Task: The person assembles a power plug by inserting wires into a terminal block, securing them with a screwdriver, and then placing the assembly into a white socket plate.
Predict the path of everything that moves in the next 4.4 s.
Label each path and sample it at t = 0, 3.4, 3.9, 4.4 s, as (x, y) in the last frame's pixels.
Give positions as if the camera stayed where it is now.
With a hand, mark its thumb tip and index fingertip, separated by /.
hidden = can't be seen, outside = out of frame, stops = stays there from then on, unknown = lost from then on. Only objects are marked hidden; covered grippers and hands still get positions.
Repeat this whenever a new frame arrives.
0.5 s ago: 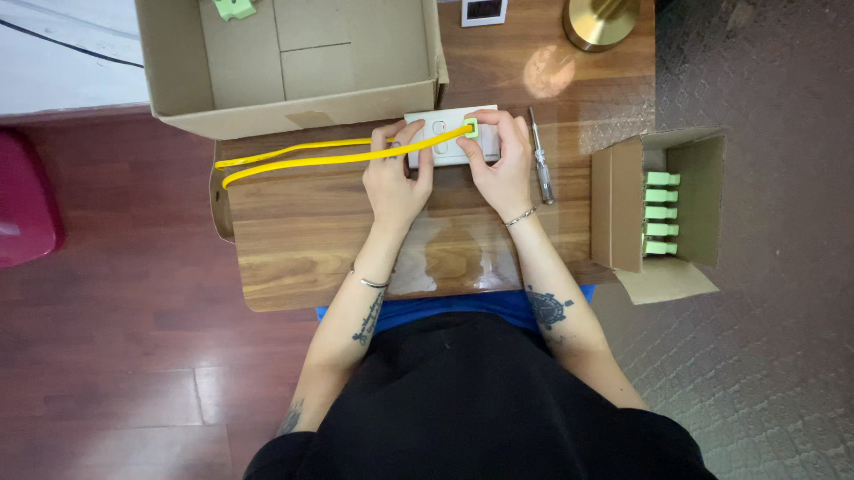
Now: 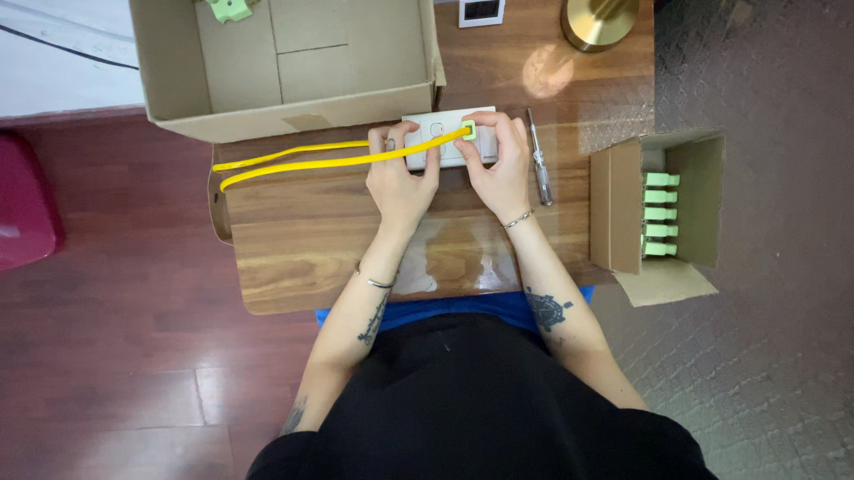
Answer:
left hand: (436, 147)/(418, 129) (450, 161)/(432, 129) stops

